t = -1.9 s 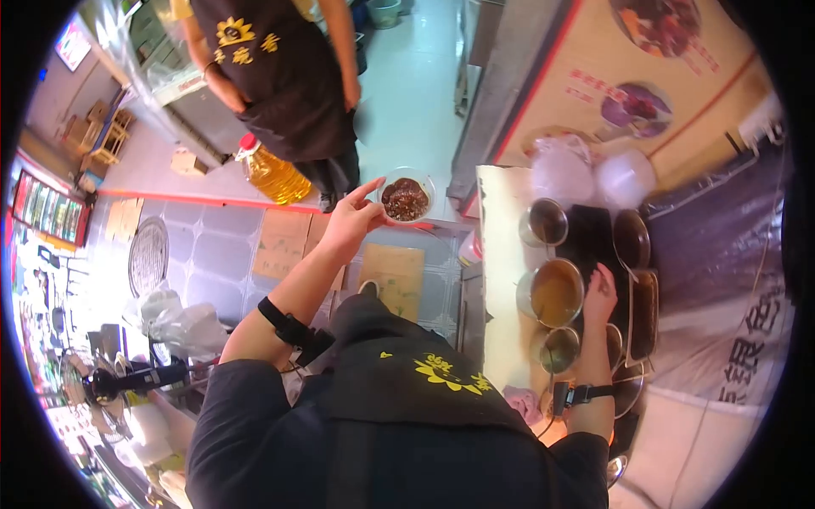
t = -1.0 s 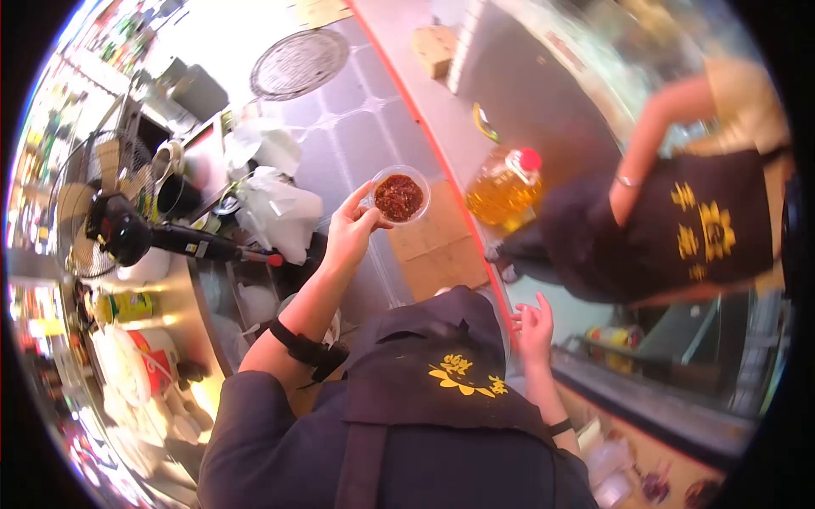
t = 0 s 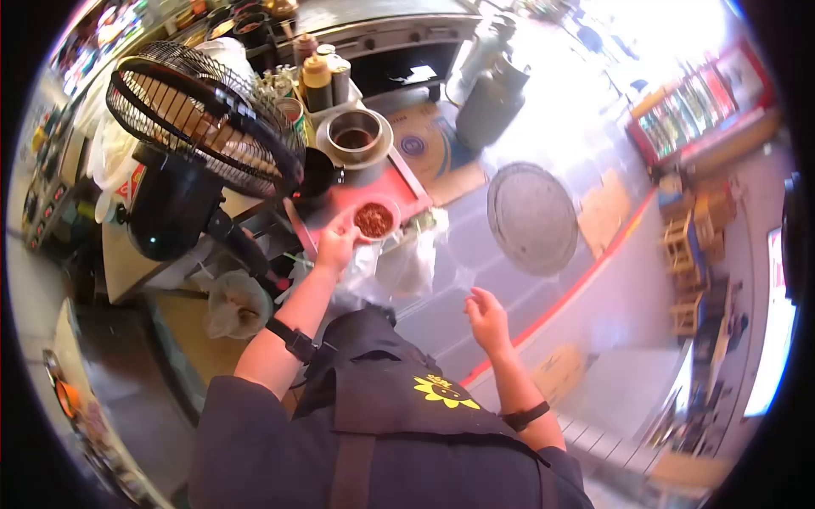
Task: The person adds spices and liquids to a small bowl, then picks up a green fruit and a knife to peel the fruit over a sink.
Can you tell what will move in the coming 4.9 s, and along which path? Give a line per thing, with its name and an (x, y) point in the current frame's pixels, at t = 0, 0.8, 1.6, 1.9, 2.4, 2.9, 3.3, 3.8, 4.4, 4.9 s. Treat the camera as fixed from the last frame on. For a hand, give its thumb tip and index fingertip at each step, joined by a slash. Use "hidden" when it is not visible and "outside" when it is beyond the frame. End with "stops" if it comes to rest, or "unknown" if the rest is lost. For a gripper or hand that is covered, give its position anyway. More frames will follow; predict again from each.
small clear plastic bowl of chili sauce: (373, 220) (366, 191) stops
dark sauce squeeze bottle: (304, 51) (304, 51) (304, 51) (305, 48) outside (388, 126) (376, 146) (377, 138) (394, 32) (304, 42)
left hand: (360, 228)/(359, 204) (373, 228)/(352, 233) (459, 283)/(447, 290) (484, 226)/(471, 237) (467, 249)/(455, 257) (482, 268)/(473, 274) (510, 258)/(503, 266) (497, 269)/(490, 275) (475, 267)/(465, 274) (499, 268)/(492, 274)
right hand: (470, 302)/(474, 290) (339, 69)/(336, 49) (335, 47)/(332, 35) (308, 49)/(301, 35) outside (413, 110)/(375, 123) (392, 124)/(364, 138) (399, 117)/(365, 133) (405, 22)/(372, 16) (304, 43)/(294, 33)

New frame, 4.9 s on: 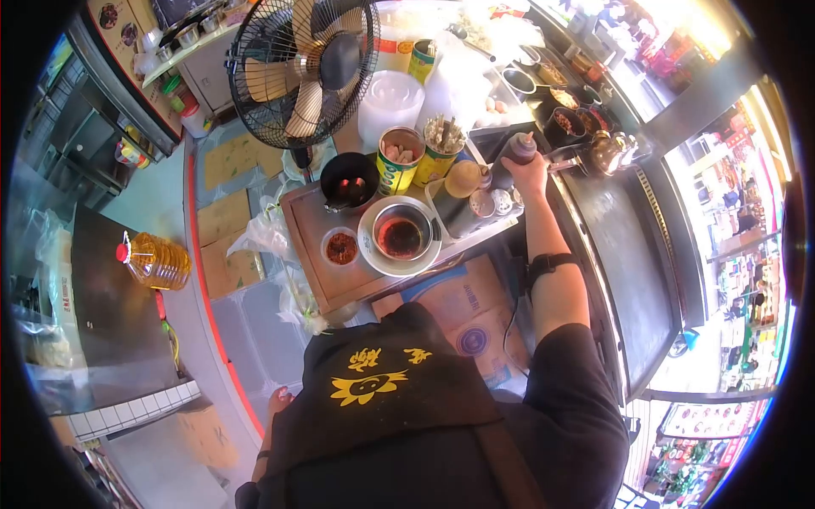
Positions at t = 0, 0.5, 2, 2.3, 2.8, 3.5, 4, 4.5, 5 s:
small clear plastic bowl of chili sauce: (340, 247) (340, 247) (343, 248) (332, 257) (312, 262) (307, 275) (302, 278) (300, 288) (292, 289)
stainless steel spice shaker: (500, 202) hidden (408, 267) (418, 214) (356, 198) (422, 281) (512, 226) (502, 198) (502, 198)
stainless steel spice shaker: (475, 210) (475, 210) (475, 210) (475, 210) (475, 210) (475, 210) (475, 210) (475, 210) (461, 223)
left hand: (287, 392)/(285, 385) (279, 368)/(278, 359) (330, 255)/(329, 245) (313, 268)/(314, 247) (291, 269)/(297, 244) (286, 286)/(294, 261) (278, 292)/(277, 267) (276, 303)/(272, 279) (271, 305)/(268, 282)
right hand: (505, 158)/(523, 147) (495, 208)/(525, 164) (420, 271)/(391, 266) (401, 249)/(384, 218) (314, 268)/(318, 219) (442, 279)/(411, 277) (537, 216)/(514, 221) (471, 213)/(490, 193) (453, 205)/(457, 211)

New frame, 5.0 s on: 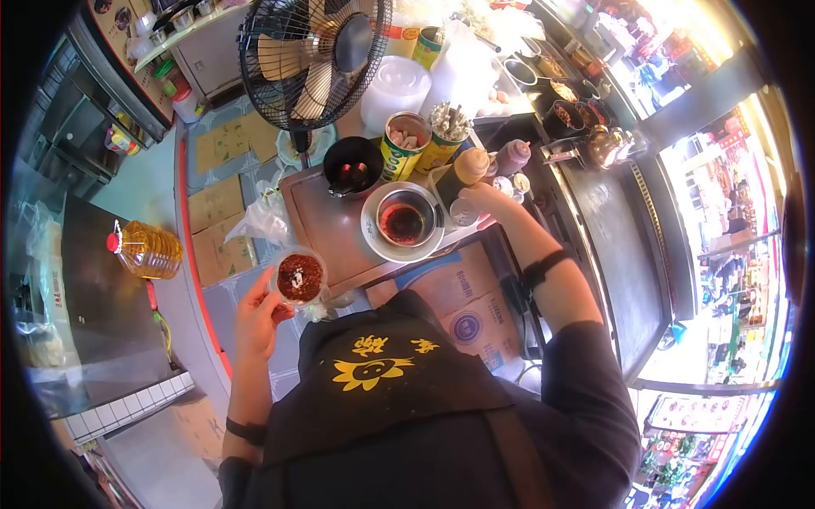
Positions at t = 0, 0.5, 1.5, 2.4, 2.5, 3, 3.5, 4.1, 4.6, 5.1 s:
small clear plastic bowl of chili sauce: (299, 276) (380, 250) (429, 239) (288, 249) (290, 248) (316, 236) (332, 234) (331, 251) (336, 249) (309, 237)
stainless steel spice shaker: (466, 210) (501, 205) (526, 188) (481, 199) stops
left hand: (277, 293)/(273, 269) (352, 255)/(359, 231) (403, 241)/(414, 215) (267, 264)/(265, 241) (267, 262)/(265, 239) (319, 246)/(290, 240) (344, 258)/(334, 241) (342, 270)/(317, 261) (347, 272)/(321, 260) (304, 261)/(287, 256)
right hand: (460, 192)/(462, 199) (518, 214)/(511, 205) (469, 227)/(472, 197) (486, 207)/(468, 206) (489, 189)/(486, 178) (479, 119)/(462, 110) (453, 35)/(450, 32) (441, 44)/(438, 36) (447, 16)/outside (456, 101)/(429, 86)

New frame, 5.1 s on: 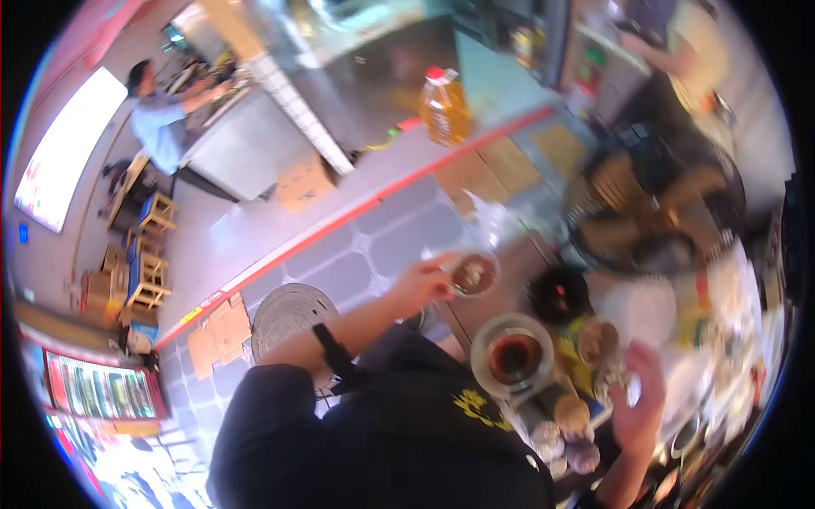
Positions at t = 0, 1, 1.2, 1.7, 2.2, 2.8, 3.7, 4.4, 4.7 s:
small clear plastic bowl of chili sauce: (472, 274) (349, 159) (384, 119) (456, 50) outside outside outside outside outside
left hand: (447, 274)/(453, 256) (332, 159)/(342, 153) (367, 115)/(377, 113) (445, 47)/(452, 47) outside outside outside outside outside
right hand: (617, 390)/(628, 357) (379, 217)/(391, 205) (409, 186)/(420, 179) (491, 72)/(497, 72) (527, 17)/(530, 20) outside outside outside outside

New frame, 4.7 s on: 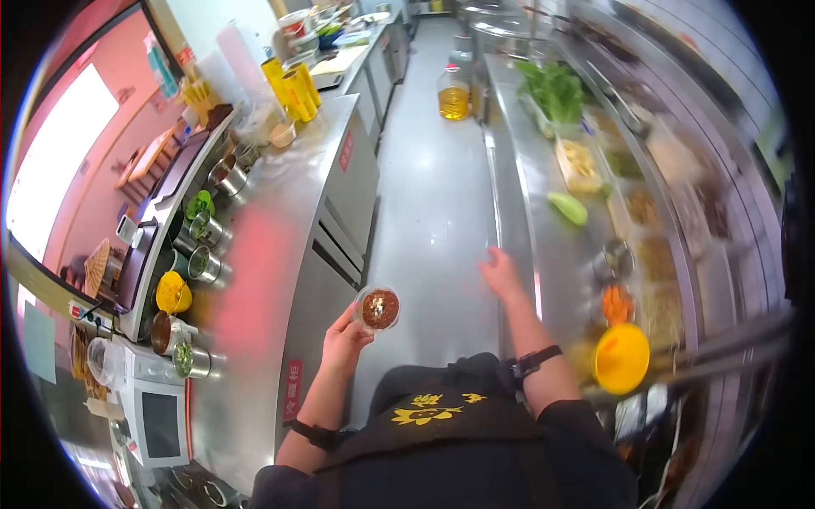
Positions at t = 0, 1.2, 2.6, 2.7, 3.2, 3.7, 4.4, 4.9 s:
small clear plastic bowl of chili sauce: (378, 308) (375, 61) (341, 60) stops
pale green peeled fruit: (568, 209) (463, 92) (361, 18) (359, 23) (361, 21) (365, 17) (366, 17) (356, 20)
left hand: (358, 325)/(357, 305) (368, 60)/(365, 63) (359, 21)/(357, 24) (356, 22)/(355, 26) (357, 19)/(356, 24) (361, 14)/(360, 21) (363, 15)/(361, 21) (352, 17)/(350, 22)
right hand: (480, 265)/(490, 249) (465, 89)/(462, 96) (368, 13)/(360, 16) (366, 12)/(359, 16) (349, 25)/(347, 25) (342, 26)/(341, 31) (345, 29)/(347, 30) (349, 29)/(351, 30)

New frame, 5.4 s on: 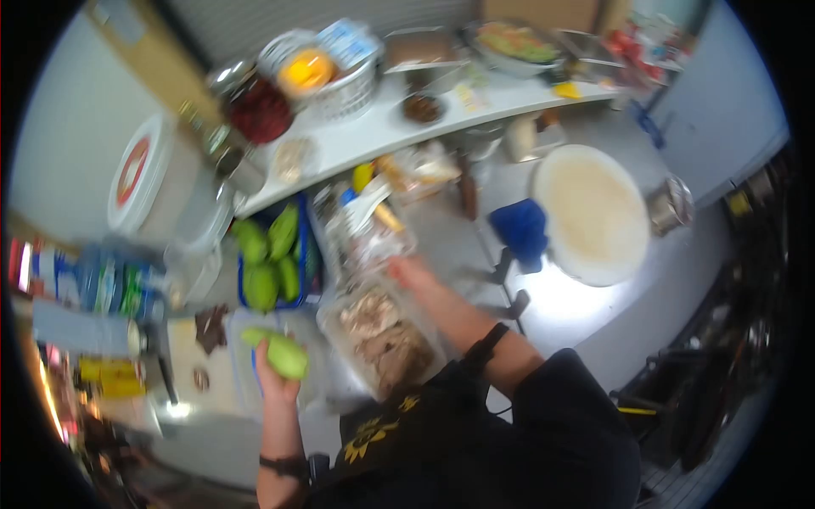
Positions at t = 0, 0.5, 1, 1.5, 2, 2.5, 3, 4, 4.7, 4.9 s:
pale green peeled fruit: (278, 352) (279, 341) (276, 339) (278, 337) (269, 337) (245, 330) (237, 355) (262, 295) (154, 403) (130, 432)
clear plastic tray of utensils: (365, 225) (360, 225) (361, 227) (360, 227) (358, 227) (361, 228) (359, 235) (362, 210) stops
left hand: (262, 340)/(273, 332) (264, 330)/(275, 321) (260, 330)/(270, 315) (263, 330)/(272, 317) (253, 332)/(260, 318) (230, 326)/(240, 313) (221, 352)/(230, 337) (251, 288)/(261, 280) (141, 408)/(141, 382) (116, 439)/(114, 411)
right hand: (390, 257)/(390, 264) (389, 260)/(390, 264) (389, 258)/(389, 265) (394, 258)/(393, 263) (393, 258)/(387, 263) (392, 257)/(385, 263) (390, 257)/(391, 264) (384, 227)/(376, 235) (397, 287)/(401, 268) (396, 285)/(397, 266)

